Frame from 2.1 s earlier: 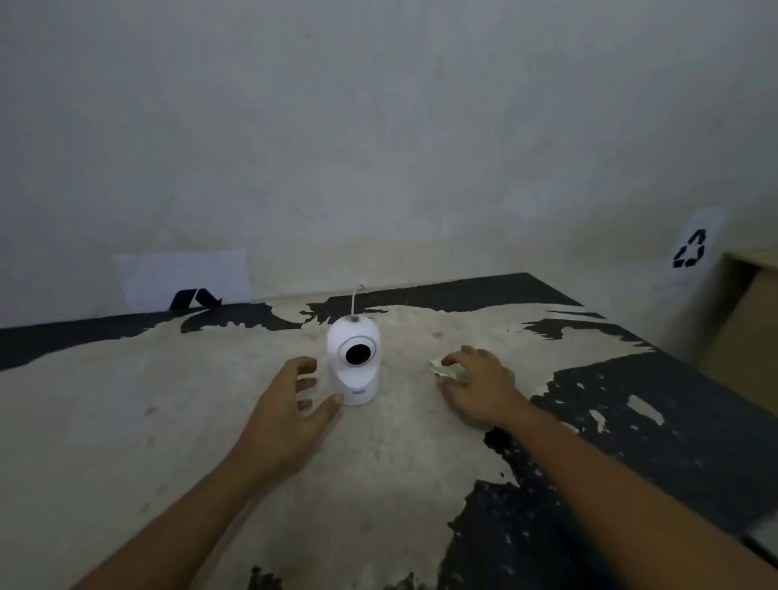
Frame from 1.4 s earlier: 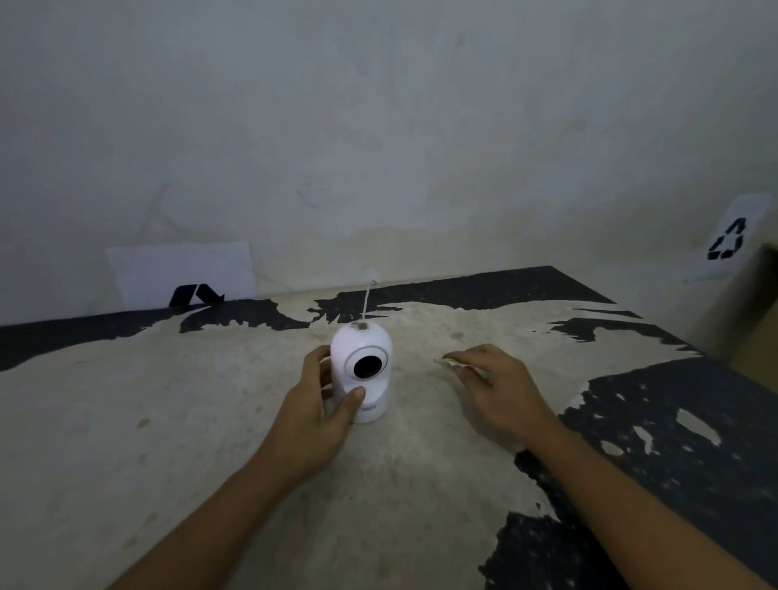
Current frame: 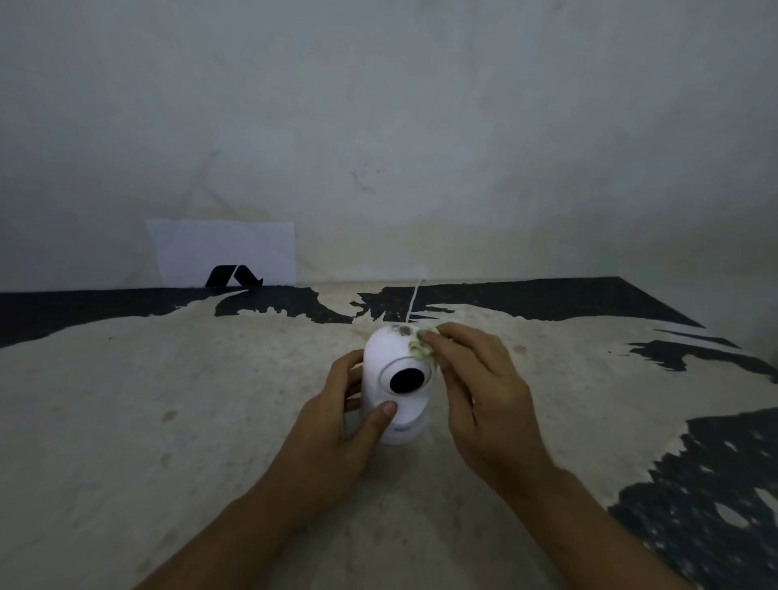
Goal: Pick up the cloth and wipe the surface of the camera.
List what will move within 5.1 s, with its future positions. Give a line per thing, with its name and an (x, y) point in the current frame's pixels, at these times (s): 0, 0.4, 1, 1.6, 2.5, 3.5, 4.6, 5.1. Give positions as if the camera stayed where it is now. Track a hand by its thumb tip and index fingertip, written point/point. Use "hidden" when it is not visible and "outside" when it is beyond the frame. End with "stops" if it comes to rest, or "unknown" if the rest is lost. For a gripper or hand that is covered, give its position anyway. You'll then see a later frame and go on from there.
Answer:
light green cloth: (422, 348) (422, 349) (411, 357) (428, 342) (428, 345) (422, 353) (389, 367) (434, 352)
right hand: (450, 357)/(436, 331) (454, 357)/(435, 330) (441, 370)/(422, 341) (435, 371)/(431, 340) (448, 353)/(430, 333) (441, 363)/(425, 338) (392, 394)/(392, 355) (446, 362)/(432, 334)

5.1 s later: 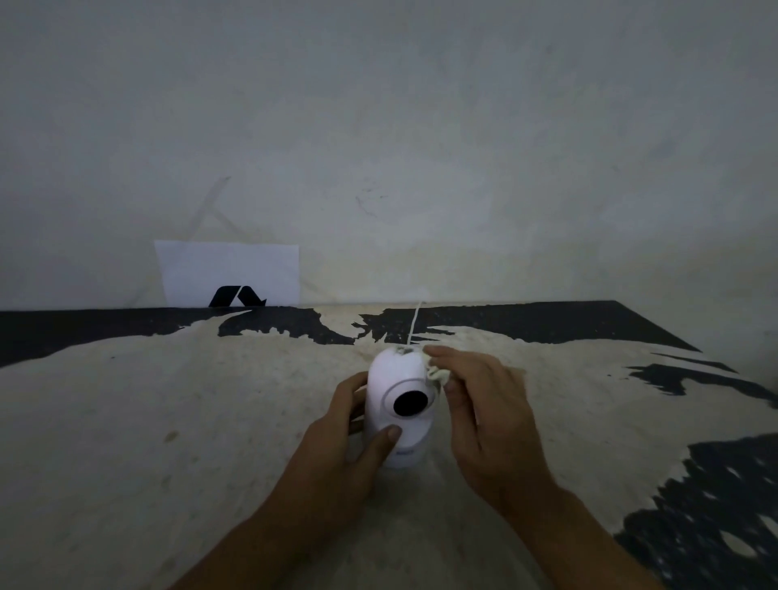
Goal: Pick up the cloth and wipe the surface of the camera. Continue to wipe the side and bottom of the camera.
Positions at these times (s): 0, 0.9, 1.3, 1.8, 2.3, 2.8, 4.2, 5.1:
light green cloth: (438, 373) (444, 362) (439, 354) (440, 361) (450, 379) (444, 369) (401, 385) (393, 382)
right hand: (450, 384)/(435, 356) (453, 367)/(432, 350) (446, 358)/(423, 349) (453, 366)/(430, 345) (454, 375)/(441, 367) (450, 373)/(436, 351) (415, 404)/(390, 382) (394, 413)/(373, 394)

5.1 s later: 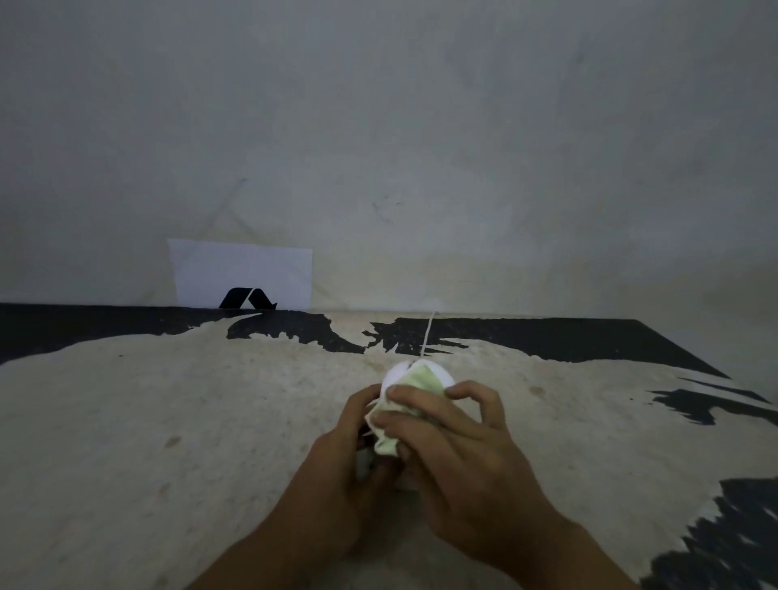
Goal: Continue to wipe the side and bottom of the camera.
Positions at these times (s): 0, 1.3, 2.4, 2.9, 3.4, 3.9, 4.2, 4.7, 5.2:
light green cloth: (407, 399) (419, 376) (404, 380) (413, 371) (415, 359) (417, 378) (404, 385) (408, 413) (420, 405)
white security camera: (411, 420) (392, 429) (393, 427) (385, 427) (381, 433) (402, 430) (404, 436) (410, 450) (416, 474)
left hand: (414, 440)/(397, 388) (420, 449)/(399, 381) (404, 446)/(385, 395) (413, 444)/(399, 388) (407, 435)/(395, 383) (425, 444)/(399, 376) (394, 441)/(391, 384) (371, 410)/(363, 385) (413, 436)/(408, 391)
right hand: (407, 432)/(384, 410) (408, 423)/(394, 388) (417, 388)/(400, 363) (402, 399)/(384, 371) (394, 400)/(376, 375) (421, 399)/(407, 354) (385, 446)/(367, 420) (391, 465)/(373, 397) (472, 415)/(446, 344)

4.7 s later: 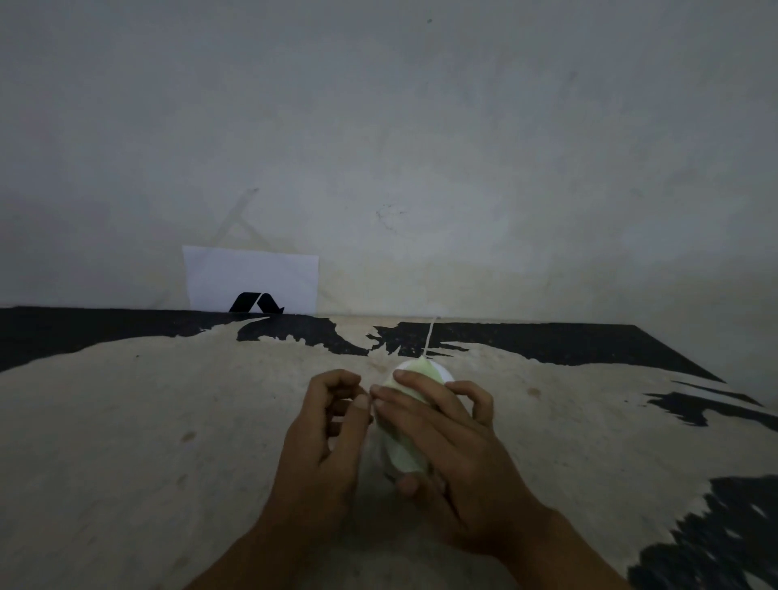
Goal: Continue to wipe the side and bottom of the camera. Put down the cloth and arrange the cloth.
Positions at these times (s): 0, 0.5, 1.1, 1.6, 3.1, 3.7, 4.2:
light green cloth: (410, 408) (421, 400) (419, 376) (396, 404) (385, 445) (361, 384) (447, 375)
white security camera: (411, 432) (416, 452) (434, 411) (432, 417) (426, 432) (443, 459) (443, 459)
left hand: (375, 404)/(368, 382) (414, 428)/(410, 388) (442, 451)/(426, 361) (433, 480)/(400, 371) (418, 456)/(398, 404) (350, 377)/(366, 365) (438, 366)/(441, 349)
right hand: (394, 453)/(377, 393) (467, 408)/(445, 344) (492, 391)/(438, 364) (487, 377)/(439, 362) (452, 391)/(445, 360) (458, 383)/(455, 350) (477, 355)/(488, 332)

